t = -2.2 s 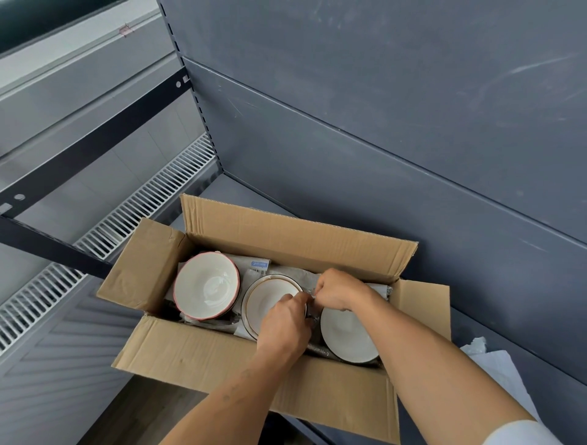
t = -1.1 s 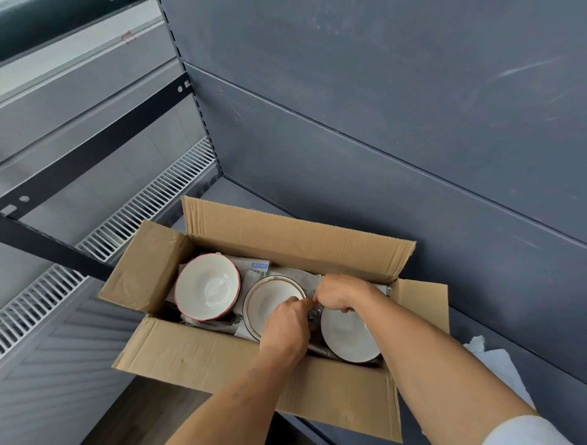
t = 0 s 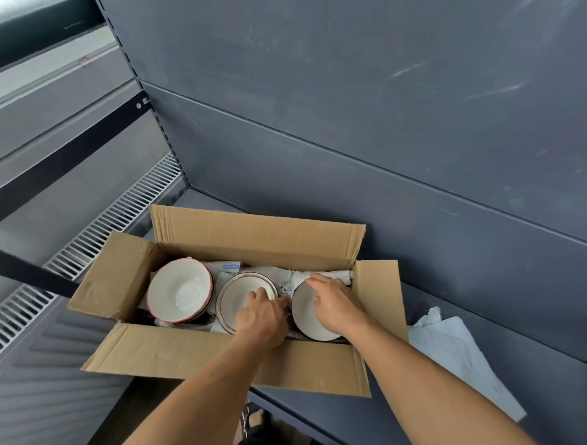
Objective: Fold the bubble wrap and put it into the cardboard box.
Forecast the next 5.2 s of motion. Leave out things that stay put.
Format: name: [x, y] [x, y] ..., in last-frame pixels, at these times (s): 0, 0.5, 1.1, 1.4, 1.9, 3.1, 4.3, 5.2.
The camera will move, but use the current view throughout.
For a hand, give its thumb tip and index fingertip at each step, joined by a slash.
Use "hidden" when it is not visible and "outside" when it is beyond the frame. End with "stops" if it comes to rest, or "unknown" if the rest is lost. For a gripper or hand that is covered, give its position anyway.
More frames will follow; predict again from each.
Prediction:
white bubble wrap sheet: [440, 349] [440, 349] [440, 349] [440, 349] [441, 371] [468, 334] [214, 286] [203, 288]
left hand: [280, 308]/[288, 294] [296, 319]/[296, 306] [415, 376]/[413, 389] [430, 397]/[427, 382] [413, 394]/[408, 370] [441, 338]/[439, 350] [160, 280]/[160, 280] [154, 286]/[166, 259]
right hand: [320, 295]/[306, 279] [338, 302]/[330, 283] [471, 370]/[462, 360] [522, 424]/[517, 410] [471, 392]/[482, 401] [504, 361]/[508, 336] [245, 263]/[242, 260] [223, 274]/[227, 272]

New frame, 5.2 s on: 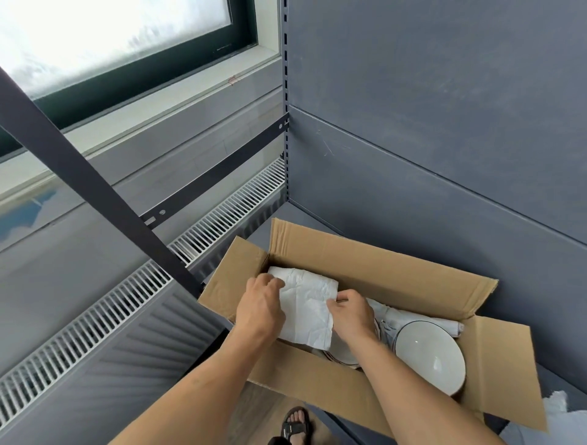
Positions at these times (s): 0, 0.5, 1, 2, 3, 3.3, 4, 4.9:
white bubble wrap sheet: [304, 306] [294, 298] [292, 301] [270, 292] stops
creased square bubble wrap sheet: [569, 431] [569, 431] [569, 431] [569, 431] [569, 431] outside outside [543, 404]
left hand: [270, 298]/[281, 274] [291, 326]/[291, 276] [287, 328]/[282, 273] [429, 384]/[426, 393] outside outside outside [489, 387]/[496, 376]
right hand: [330, 298]/[332, 298] [292, 319]/[297, 281] [290, 326]/[305, 283] [462, 381]/[454, 378] outside outside outside outside

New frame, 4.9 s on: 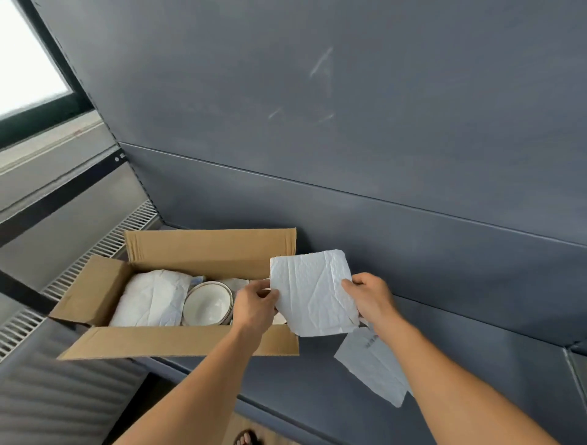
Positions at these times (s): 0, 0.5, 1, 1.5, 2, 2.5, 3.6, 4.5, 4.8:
creased square bubble wrap sheet: [313, 293] [229, 293] [211, 294] [209, 303] [205, 302] [207, 303] [199, 297] stops
rectangular bubble wrap sheet: [385, 360] [385, 360] [385, 360] [385, 360] [385, 360] [385, 360] [385, 360] [385, 360] [405, 351]
left hand: [273, 292]/[278, 284] [184, 289]/[191, 285] [173, 300]/[174, 282] [166, 308]/[175, 290] [185, 318]/[184, 281] [185, 319]/[184, 280] [297, 319]/[296, 325] [379, 365]/[375, 354] [372, 365]/[368, 354]
right hand: [344, 281]/[343, 286] [254, 279]/[260, 265] [229, 292]/[229, 278] [226, 305]/[226, 287] [203, 318]/[212, 288] [207, 321]/[215, 284] [330, 314]/[331, 321] [419, 366]/[435, 358] [411, 363]/[432, 356]

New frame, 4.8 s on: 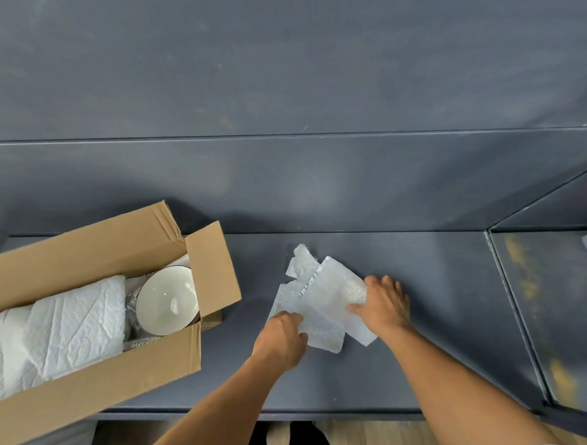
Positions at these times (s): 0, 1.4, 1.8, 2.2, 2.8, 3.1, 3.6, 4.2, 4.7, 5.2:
rectangular bubble wrap sheet: [338, 295] [286, 280] [193, 292] [149, 305] [148, 305] [152, 303] [150, 302] [134, 296] stops
left hand: [304, 326]/[301, 312] [253, 299]/[261, 308] [151, 314]/[140, 299] [90, 329]/[101, 312] [93, 331]/[106, 307] [116, 340]/[112, 305] [103, 340]/[106, 300] [221, 322]/[225, 307] [288, 324]/[279, 304] [280, 326]/[279, 322]
right hand: [346, 304]/[367, 288] [306, 284]/[313, 294] [210, 289]/[210, 272] [154, 301]/[152, 282] [150, 310]/[135, 311] [135, 331]/[156, 282] [134, 312]/[152, 278] [286, 274]/[287, 280] [347, 322]/[356, 326] [344, 322]/[353, 337]

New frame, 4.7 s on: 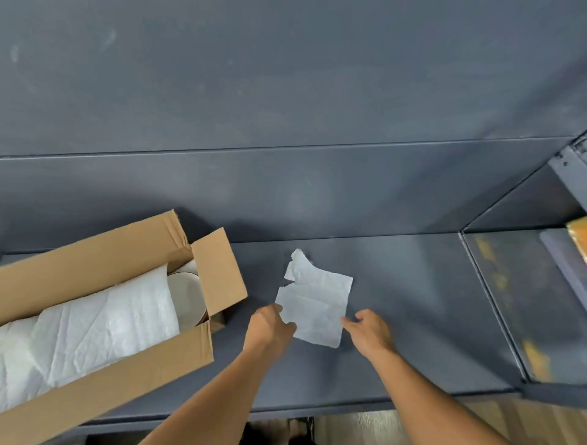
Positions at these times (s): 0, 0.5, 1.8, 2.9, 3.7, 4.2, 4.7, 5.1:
torn bubble wrap sheet: [315, 301] [312, 305] [191, 285] [138, 302] [138, 303] [131, 304] stops
left hand: [289, 321]/[280, 305] [281, 325]/[280, 322] [155, 295]/[159, 292] [125, 317]/[126, 298] [166, 330]/[140, 280] [166, 322]/[139, 276] [166, 322]/[140, 279] [169, 326]/[134, 277]
right hand: [344, 317]/[352, 321] [340, 318]/[350, 330] [239, 263]/[238, 267] [189, 284]/[186, 278] [167, 328]/[175, 286] [167, 330]/[160, 276] [173, 324]/[158, 278] [178, 322]/[162, 278]

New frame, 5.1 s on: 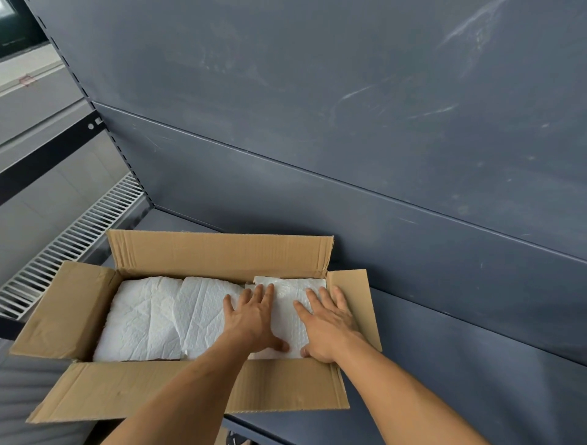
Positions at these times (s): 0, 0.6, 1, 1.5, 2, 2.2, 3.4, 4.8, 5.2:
brown cardboard box: [209, 322] [209, 322] [209, 322] [209, 322] [213, 322] [212, 319] [211, 317] [227, 310] [239, 314]
left hand: [290, 342]/[268, 279] [285, 338]/[264, 285] [280, 324]/[269, 308] [300, 351]/[303, 346] [310, 344]/[306, 300] [310, 350]/[317, 306] [275, 338]/[278, 316] [46, 310]/[40, 290] [121, 324]/[137, 320]
right hand: [299, 342]/[294, 291] [300, 339]/[299, 297] [334, 312]/[331, 315] [383, 323]/[384, 306] [339, 320]/[328, 301] [323, 336]/[307, 327] [302, 325]/[294, 306] [133, 303]/[137, 287] [158, 303]/[163, 286]

